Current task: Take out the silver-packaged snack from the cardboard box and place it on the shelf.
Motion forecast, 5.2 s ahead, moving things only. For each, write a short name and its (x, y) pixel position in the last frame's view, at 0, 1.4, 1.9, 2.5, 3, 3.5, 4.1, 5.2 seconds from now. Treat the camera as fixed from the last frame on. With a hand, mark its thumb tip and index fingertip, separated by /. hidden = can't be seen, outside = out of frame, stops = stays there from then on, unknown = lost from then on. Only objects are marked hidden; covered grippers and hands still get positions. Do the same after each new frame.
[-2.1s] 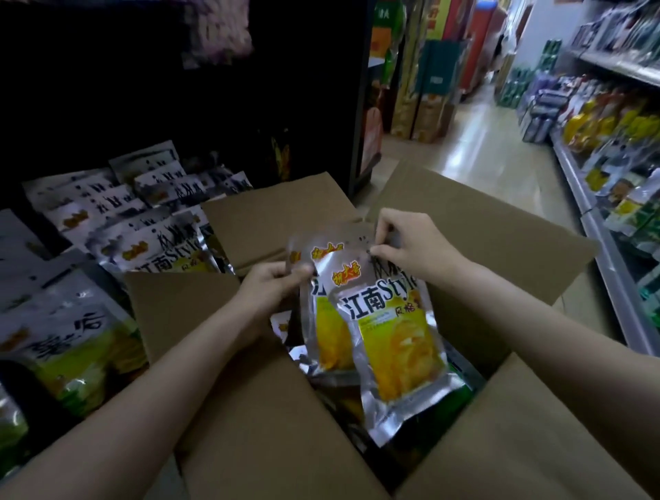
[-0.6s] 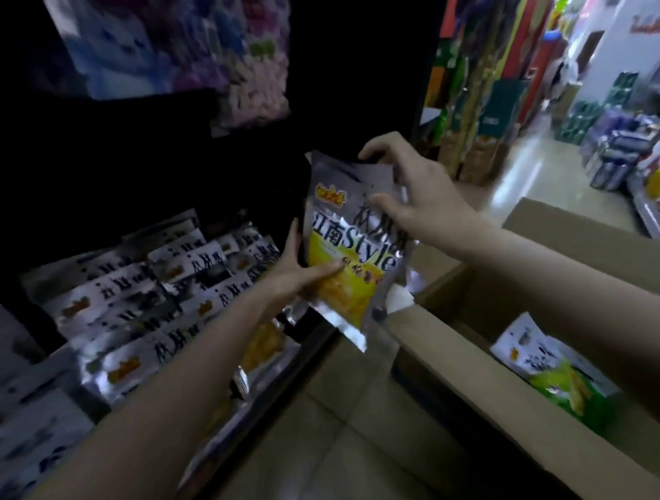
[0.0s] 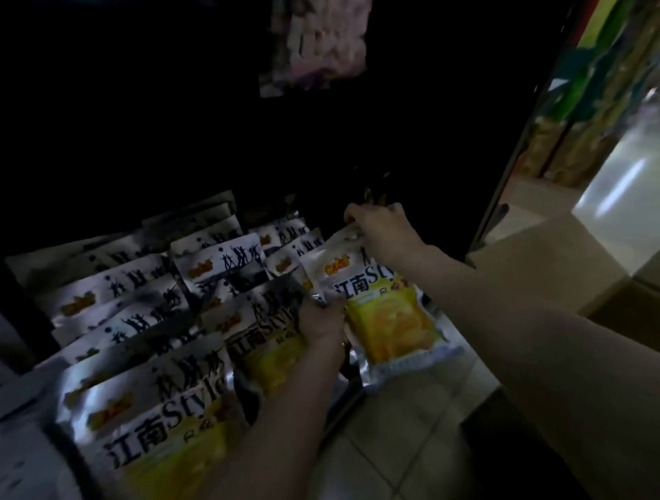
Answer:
bunch of silver and yellow snack bags: (376, 307) (362, 286) (344, 301) (359, 299) stops
silver and yellow snack bag: hidden hidden hidden hidden outside (596, 458) (638, 370) (307, 407)
left hand: (337, 293)/(323, 297) (320, 284)/(314, 262) (303, 283)/(302, 285) (372, 261)/(366, 240) (619, 325)/(614, 298) (619, 376)/(576, 340) (606, 375)/(571, 328) (302, 417)/(237, 362)
right hand: (370, 229)/(347, 203) (349, 289)/(373, 229) (326, 311)/(351, 249) (479, 265)/(508, 207) outside (547, 384)/(560, 361) (646, 339)/(659, 341) (301, 328)/(313, 309)

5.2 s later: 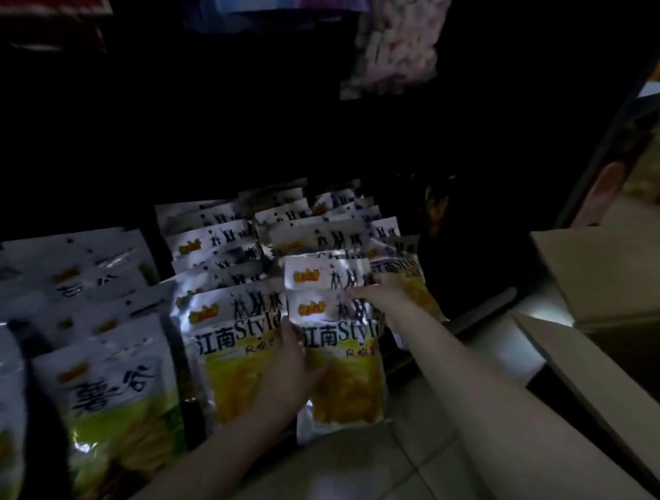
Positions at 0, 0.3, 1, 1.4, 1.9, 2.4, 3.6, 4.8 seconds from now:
silver and yellow snack bag: (340, 356) (350, 355) (356, 343) (417, 297) (396, 318) (374, 289) (399, 266) (278, 393)
silver and yellow snack bag: (318, 239) (321, 241) (305, 238) (305, 238) (305, 238) (305, 238) (316, 220) (216, 318)
left hand: (334, 359)/(291, 305) (346, 371)/(298, 309) (334, 347)/(289, 310) (369, 355)/(353, 292) (355, 363)/(351, 311) (333, 341)/(337, 293) (305, 234)/(277, 228) (194, 361)/(175, 342)
right hand: (345, 290)/(359, 280) (347, 286)/(360, 270) (359, 340)/(379, 273) (417, 278)/(435, 223) (397, 304)/(407, 250) (379, 274)/(391, 228) (408, 252)/(444, 231) (284, 374)/(296, 337)

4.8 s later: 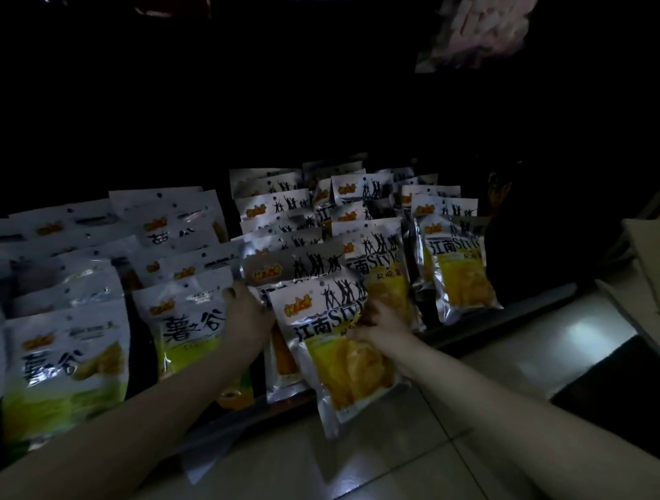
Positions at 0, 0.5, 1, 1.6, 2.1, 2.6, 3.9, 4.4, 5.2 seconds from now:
bunch of silver and yellow snack bags: (459, 266) (459, 266) (459, 266) (459, 266) (459, 266) (459, 266) (437, 261) (446, 264) (447, 261)
silver and yellow snack bag: (335, 348) (371, 327) (379, 298) (372, 276) (373, 283) (370, 287) stops
silver and yellow snack bag: (289, 273) (288, 323) (310, 321) (308, 309) (302, 315) (299, 316) (296, 308) stops
left hand: (263, 311)/(247, 292) (339, 350)/(313, 289) (336, 383)/(340, 310) (332, 362)/(341, 291) (334, 374)/(323, 299) (332, 363)/(319, 284) (410, 260)/(395, 237) (428, 289)/(404, 239) outside
right hand: (342, 333)/(352, 303) (377, 305)/(396, 278) (372, 292)/(370, 278) (386, 308)/(357, 260) (370, 336)/(367, 283) (326, 303)/(321, 302) (466, 248)/(466, 252) (469, 275)/(483, 262) outside

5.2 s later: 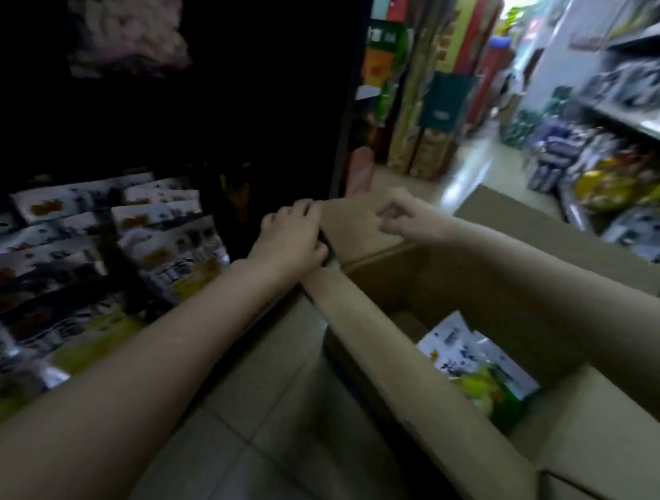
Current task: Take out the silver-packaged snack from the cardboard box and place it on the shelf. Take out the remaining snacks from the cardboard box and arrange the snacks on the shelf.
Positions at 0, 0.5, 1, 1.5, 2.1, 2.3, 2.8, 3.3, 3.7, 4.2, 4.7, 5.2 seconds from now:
white and green snack bag: hidden hidden (401, 318) (406, 299) (221, 186) outside outside outside outside outside outside outside
white, green and orange snack bag: (469, 371) (469, 371) (481, 383) (459, 337) (299, 228) (35, 341) outside outside outside outside outside outside
left hand: (323, 237)/(322, 194) (416, 321)/(402, 294) (400, 293)/(408, 293) (408, 275)/(404, 271) (220, 104)/(215, 95) outside outside unknown
right hand: (376, 224)/(376, 213) (453, 339)/(436, 316) (475, 339)/(460, 324) (458, 301)/(458, 298) (265, 129)/(282, 117) (22, 204)/(50, 196) outside outside outside outside outside outside

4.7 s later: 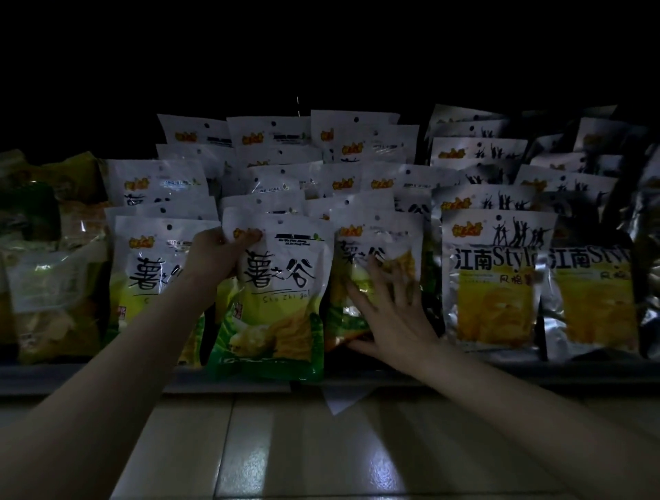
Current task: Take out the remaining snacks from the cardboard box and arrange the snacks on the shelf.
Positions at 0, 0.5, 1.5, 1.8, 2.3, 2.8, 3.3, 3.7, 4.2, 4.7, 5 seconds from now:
white and green snack bag: (273, 294) (272, 279) (261, 278) (260, 283) (261, 288) (256, 283) (245, 271) (245, 271) (245, 271) (245, 271) hidden
white, green and orange snack bag: (371, 283) (374, 288) (374, 288) (374, 288) (371, 306) (354, 272) (358, 296) (354, 315) stops
left hand: (258, 230)/(253, 239) (244, 224)/(237, 239) (251, 332)/(259, 239) (232, 356)/(250, 256) (252, 338)/(283, 287) (269, 342)/(287, 279) (360, 301)/(346, 228) (352, 194)/(347, 158) (354, 185)/(350, 188) (361, 194)/(351, 195) (551, 187)/(533, 174)
right hand: (344, 344)/(346, 276) (324, 299)/(346, 220) (274, 326)/(281, 248) (275, 349)/(291, 266) (349, 367)/(338, 290) (358, 326)/(320, 274) (380, 254)/(385, 203) (413, 184)/(408, 150) (363, 142)/(357, 142) (406, 171)/(403, 152) outside

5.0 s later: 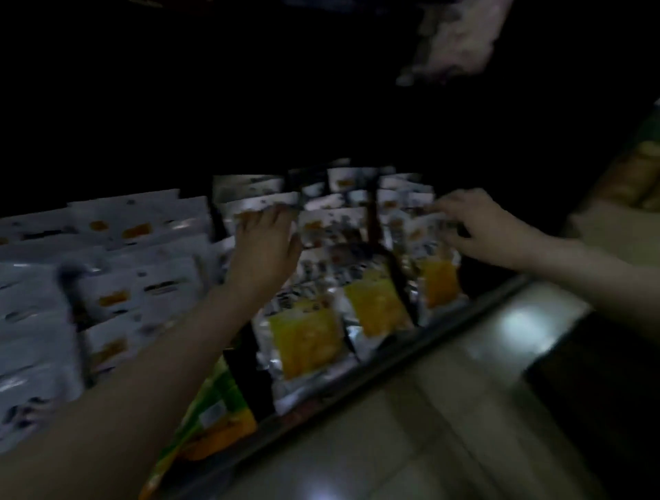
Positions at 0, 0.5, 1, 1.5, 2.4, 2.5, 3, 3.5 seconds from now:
silver and yellow snack bag: hidden outside outside outside (613, 163) (542, 177) (440, 236) (482, 254)
left hand: (298, 236)/(291, 225) outside outside outside (562, 189)/(494, 197) (517, 190)/(474, 205) (420, 203)/(421, 193) (433, 268)/(406, 229)
right hand: (432, 231)/(423, 205) outside outside outside (654, 165)/(655, 163) (571, 191)/(569, 186) (430, 240)/(424, 216) (484, 247)/(495, 238)

